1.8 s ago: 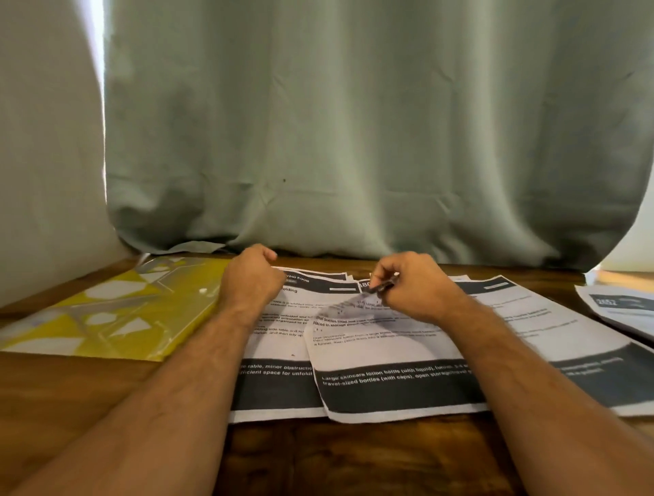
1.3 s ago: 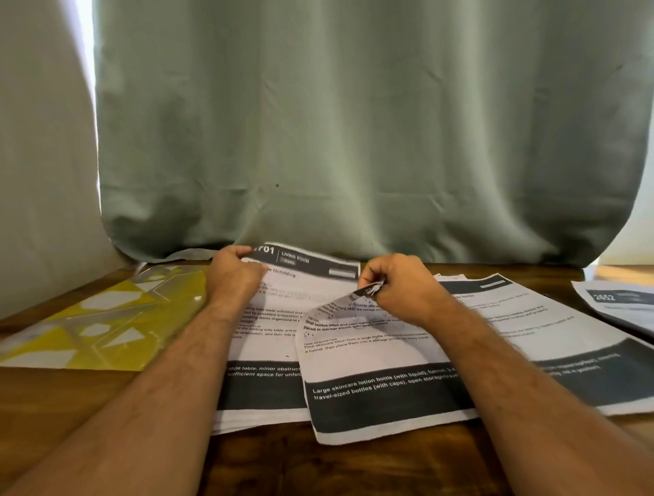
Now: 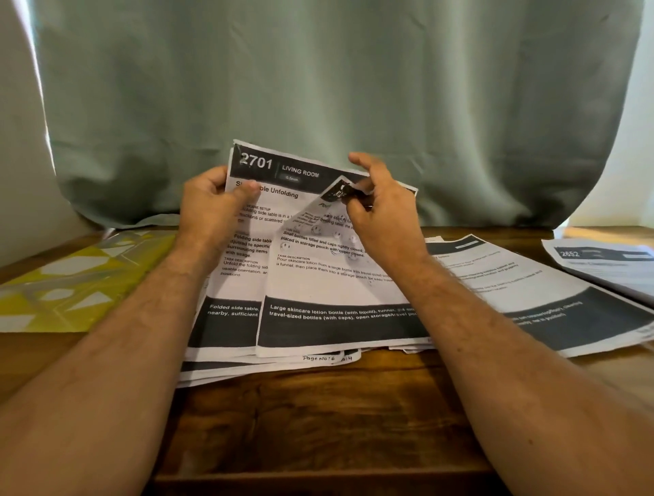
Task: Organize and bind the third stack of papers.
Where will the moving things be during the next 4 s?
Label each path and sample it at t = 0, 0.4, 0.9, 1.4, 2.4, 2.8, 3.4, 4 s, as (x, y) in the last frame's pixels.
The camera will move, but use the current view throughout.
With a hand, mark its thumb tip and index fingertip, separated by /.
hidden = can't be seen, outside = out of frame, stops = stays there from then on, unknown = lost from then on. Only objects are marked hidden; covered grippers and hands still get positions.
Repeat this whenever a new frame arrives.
printed sheet about skincare lotion: (342, 274) (333, 282) (342, 254) (338, 257) (334, 258) (331, 267) (338, 242) (320, 221)
printed sheet 2701 Living Room: (255, 251) (247, 268) (275, 244) (263, 248) (253, 258) (245, 272) (255, 246) (249, 217)
printed sheet 1623: (245, 360) (245, 360) (250, 323) (243, 321) (228, 247) (210, 288) (227, 292) (232, 259)
left hand: (255, 186)/(257, 177) (288, 205)/(290, 206) (234, 256)/(227, 260) (229, 258)/(212, 256) (240, 192)/(244, 191) (273, 200)/(273, 204) (283, 198)/(285, 202) (274, 198)/(273, 187)
right hand: (351, 197)/(351, 154) (332, 209)/(326, 180) (370, 174)/(368, 173) (361, 177)/(360, 177) (348, 180)/(346, 181) (336, 191)/(338, 193) (374, 160)/(376, 163) (371, 158)/(370, 151)

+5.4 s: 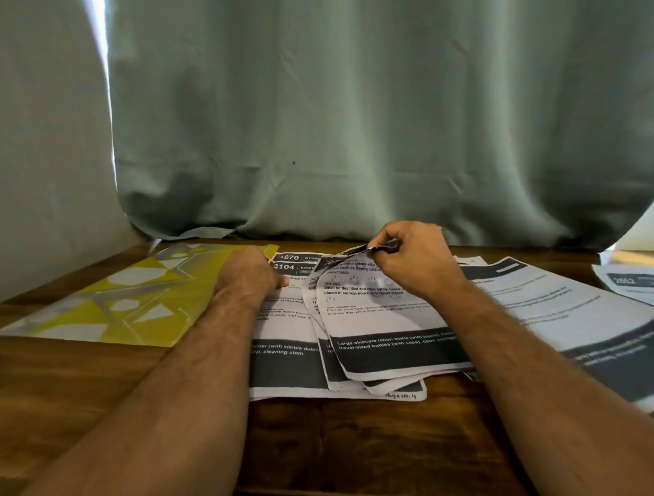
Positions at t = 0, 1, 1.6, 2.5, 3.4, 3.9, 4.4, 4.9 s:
printed sheet about skincare lotion: (388, 315) (388, 318) (373, 328) (371, 322) (384, 292) (440, 194) (395, 259) (397, 275)
printed sheet 2701 Living Room: (317, 312) (314, 309) (305, 311) (304, 299) (421, 375) stops
printed sheet 1623: (319, 343) (318, 344) (321, 357) (319, 351) (345, 386) stops
printed sheet 2104 Kitchen: (286, 322) (283, 315) (272, 323) (281, 335) stops
printed sheet 1670 Kitchen: (296, 259) hidden (317, 255) (304, 210) (317, 133) (345, 212) (327, 228) (342, 218)
left hand: (288, 275)/(263, 262) (265, 249)/(270, 254) (292, 246)/(300, 259) (251, 188)/(248, 192) (264, 80)/(264, 81) (317, 171)/(325, 163) (307, 242)/(306, 245) (329, 241)/(343, 237)
right hand: (371, 252)/(368, 253) (363, 252)/(360, 250) (346, 255)/(334, 250) (349, 255)/(337, 248) (403, 200)/(387, 192) (451, 75)/(423, 74) (422, 189)/(408, 178) (414, 207)/(399, 203)

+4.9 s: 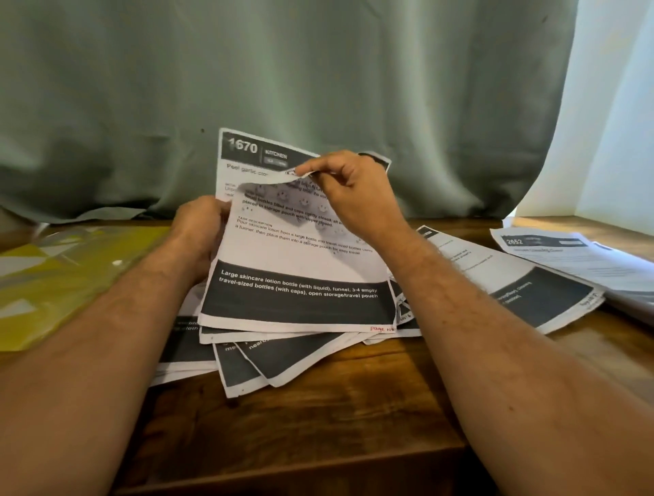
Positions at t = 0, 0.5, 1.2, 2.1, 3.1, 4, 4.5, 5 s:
printed sheet about skincare lotion: (305, 245) (308, 277) (378, 224) (451, 279) (432, 290) (435, 281) (425, 244) (426, 246)
printed sheet 1670 Kitchen: (250, 189) (249, 238) (353, 310) (414, 321) (420, 331) (407, 328) (420, 312) (424, 305)
printed sheet 34 Kitchen: hidden hidden hidden (378, 259) (388, 235) (388, 238) (369, 226) (370, 243)
printed sheet 2762 Kitchen: hidden hidden hidden hidden hidden (368, 270) (349, 266) (353, 274)
left hand: (236, 214)/(253, 210) (272, 209)/(275, 200) (299, 202)/(324, 225) (365, 241)/(366, 253) (375, 226)/(372, 226) (373, 232)/(375, 228) (354, 216)/(348, 221) (355, 224)/(348, 222)
right hand: (318, 174)/(302, 170) (305, 192)/(298, 175) (332, 96)/(319, 98) (456, 207)/(437, 200) (424, 222)/(411, 204) (432, 198)/(427, 172) (449, 181)/(442, 178) (418, 188)/(413, 190)

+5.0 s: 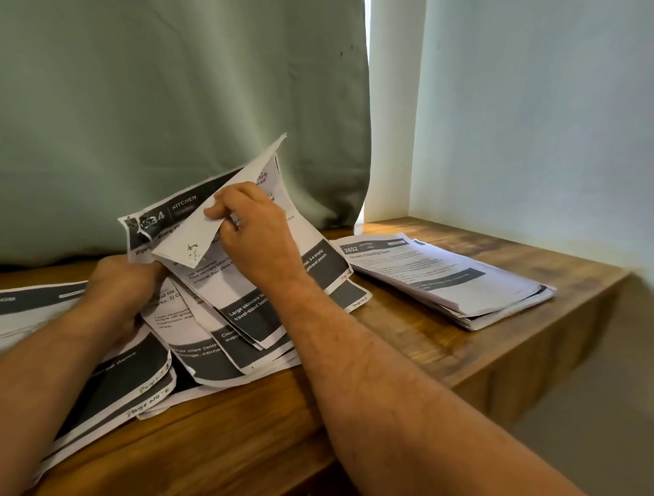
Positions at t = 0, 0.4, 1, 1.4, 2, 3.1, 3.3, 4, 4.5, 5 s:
printed sheet about skincare lotion: (245, 274) (260, 264) (285, 255) (272, 264) (228, 245) (112, 348) (103, 355) (97, 354) (101, 353) (138, 376)
printed sheet 2701 Living Room: (46, 343) (46, 343) (46, 343) (46, 343) (46, 343) (46, 343) (46, 343) (46, 343) (46, 343) outside
printed sheet 1670 Kitchen: (250, 337) (242, 326) (245, 320) (244, 326) (214, 312) hidden hidden hidden hidden hidden
printed sheet 34 Kitchen: (199, 276) (206, 261) (211, 253) (213, 217) (176, 287) hidden hidden hidden hidden hidden
printed sheet 2762 Kitchen: (179, 317) (174, 293) (167, 288) (157, 265) (141, 174) outside outside outside outside (14, 453)
left hand: (173, 259)/(166, 257) (155, 227)/(157, 239) (150, 228)/(154, 231) (121, 170)/(143, 178) (77, 95)/(107, 112) (2, 292)/(31, 293) (5, 274)/(26, 272) (12, 260)/(23, 242) outside/(18, 242) outside
right hand: (226, 214)/(219, 216) (279, 194)/(267, 193) (304, 188)/(297, 185) (288, 189)/(280, 185) (223, 153)/(211, 157) (77, 236)/(64, 238) (52, 247)/(53, 246) (49, 235)/(48, 194) (63, 237)/(61, 227) (130, 294)/(98, 300)

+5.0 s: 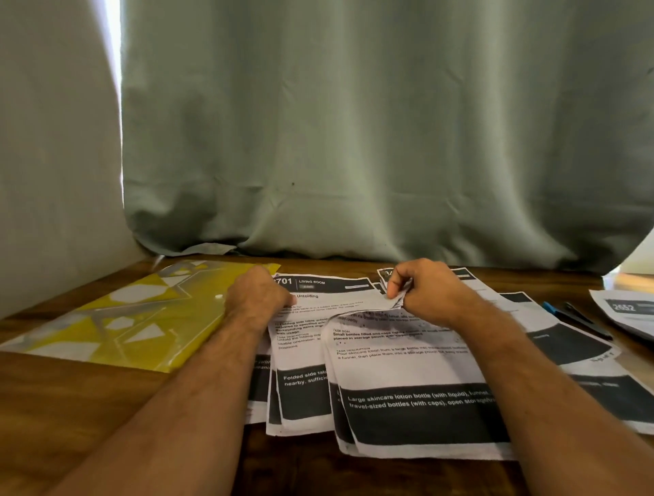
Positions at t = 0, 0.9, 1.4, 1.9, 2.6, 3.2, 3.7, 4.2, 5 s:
printed sheet about skincare lotion: (409, 368) (387, 349) (396, 314) (397, 301) (396, 304) (397, 341) (394, 343) stops
printed sheet 2701 Living Room: (312, 337) (304, 338) (315, 303) (312, 295) (310, 299) (315, 343) (310, 344) (309, 346) (330, 354)
printed sheet 1623: (274, 399) (274, 399) (299, 390) (287, 372) (295, 318) (291, 366) (286, 371) stops
printed sheet 2104 Kitchen: (260, 368) (260, 368) (260, 368) (260, 368) (260, 368) (260, 368) (269, 342) (272, 344) (303, 246)
printed sheet 2762 Kitchen: (334, 389) (333, 385) (332, 348) (316, 337) (312, 341) (335, 380) (335, 381) (337, 388) (328, 387)
left hand: (296, 298)/(274, 289) (333, 258)/(343, 264) (275, 291)/(268, 290) (273, 284)/(263, 289) (309, 249)/(316, 254) (310, 281)/(294, 287) (296, 301)/(264, 297) (295, 297)/(274, 294) (264, 223)/(267, 224)
right hand: (408, 300)/(390, 299) (377, 263)/(369, 251) (404, 231)/(399, 219) (420, 227)/(412, 214) (411, 232)/(403, 220) (389, 265)/(388, 264) (384, 267)/(379, 261) (380, 267)/(374, 260) (379, 257)/(372, 254)

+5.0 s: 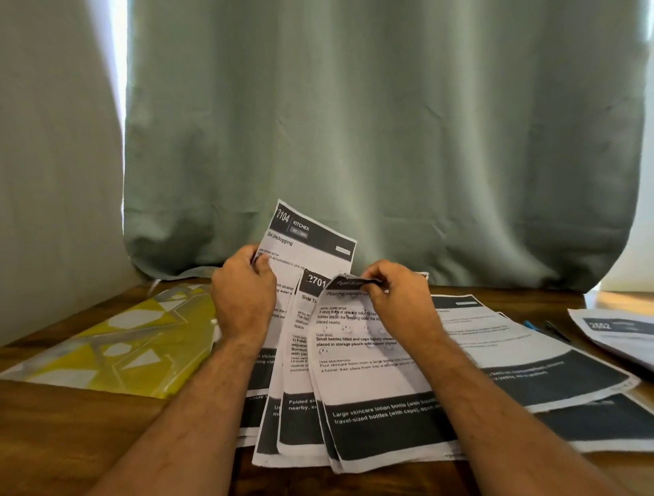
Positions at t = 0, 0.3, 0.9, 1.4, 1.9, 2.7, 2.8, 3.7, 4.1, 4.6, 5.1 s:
printed sheet about skincare lotion: (380, 363) (380, 348) (411, 193) (407, 362) (408, 357) (412, 360) (414, 356) (535, 373) (533, 373) (528, 372) (510, 352)
printed sheet 2701 Living Room: (299, 358) (299, 358) (299, 358) (299, 358) (299, 358) (299, 358) (299, 358) (353, 369) (342, 370) (322, 362) (322, 362)
printed sheet 2104 Kitchen: (291, 281) (291, 237) (338, 140) (350, 339) (354, 350) (364, 354) (363, 354) (496, 406) (508, 407) (499, 395) (493, 380)
left hand: (259, 251)/(261, 252) (259, 194)/(263, 194) (334, 143)/(349, 146) (342, 308)/(357, 308) (373, 299)/(370, 291) (375, 290)/(380, 277) (376, 289)/(381, 275) (425, 366)/(411, 321) (409, 369)/(404, 348) (438, 331)/(416, 335) (431, 339)/(422, 336)
right hand: (367, 282)/(360, 279) (382, 249)/(372, 241) (430, 64)/(406, 55) (396, 274)/(384, 275) (399, 262)/(389, 263) (384, 256)/(388, 233) (380, 253)/(382, 233) (508, 296)/(499, 295) (523, 301)/(506, 299) (526, 297)/(513, 296) (512, 282)/(506, 284)

